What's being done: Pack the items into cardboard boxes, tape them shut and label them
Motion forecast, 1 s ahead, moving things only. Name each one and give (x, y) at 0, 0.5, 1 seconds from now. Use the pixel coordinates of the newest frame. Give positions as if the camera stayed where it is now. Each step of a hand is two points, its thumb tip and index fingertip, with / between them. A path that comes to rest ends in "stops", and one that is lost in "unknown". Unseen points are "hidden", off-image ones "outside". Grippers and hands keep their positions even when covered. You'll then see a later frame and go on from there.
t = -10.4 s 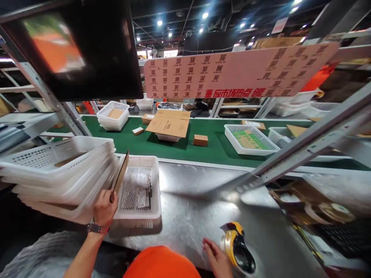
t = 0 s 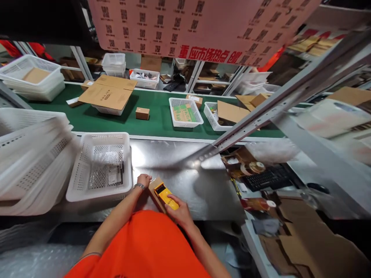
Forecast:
small brown cardboard box: (158, 195) (159, 199) (168, 203)
yellow and black tape dispenser: (167, 198) (178, 215) (191, 235)

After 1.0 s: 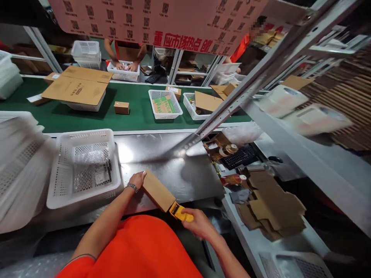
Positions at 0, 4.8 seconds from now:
small brown cardboard box: (158, 191) (152, 175)
yellow and black tape dispenser: (181, 214) (188, 178)
slim black pen-like item: (109, 169) (111, 160)
left hand: (145, 172)/(145, 177) (117, 152)/(114, 154)

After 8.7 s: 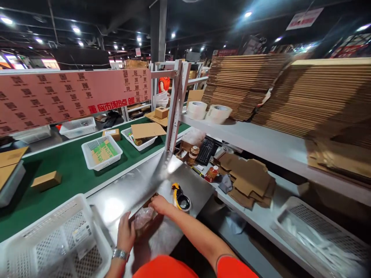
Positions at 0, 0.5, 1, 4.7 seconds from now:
small brown cardboard box: (145, 218) (145, 218) (145, 218) (149, 240)
yellow and black tape dispenser: (181, 198) (181, 198) (181, 198) (162, 245)
clear bubble wrap pouch: (143, 217) (146, 228) (149, 241) hidden
left hand: (134, 220)/(134, 213) (144, 233)/(145, 231) (147, 249)/(149, 247) (137, 225)/(135, 232)

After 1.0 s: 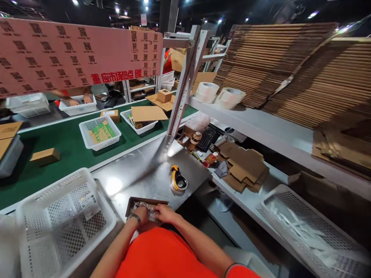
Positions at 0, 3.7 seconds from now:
yellow and black tape dispenser: (178, 179) (160, 215)
left hand: (147, 217)/(148, 216) (138, 198)/(135, 204)
right hand: (156, 218)/(153, 216) (161, 221)/(156, 208)

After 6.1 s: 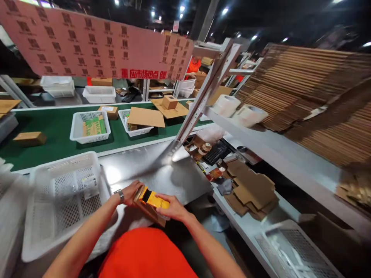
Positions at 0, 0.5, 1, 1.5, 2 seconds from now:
small brown cardboard box: (150, 207) (150, 202) (150, 199) (132, 196) (132, 196)
yellow and black tape dispenser: (155, 201) (163, 211) (170, 213) (179, 185) (178, 185)
left hand: (138, 209)/(146, 188) (137, 214)/(145, 189) (143, 219)/(150, 195) (113, 183)/(113, 176) (91, 195)/(94, 192)
right hand: (160, 213)/(156, 199) (166, 220)/(162, 208) (171, 220)/(168, 215) (169, 197)/(171, 186) (155, 201)/(154, 189)

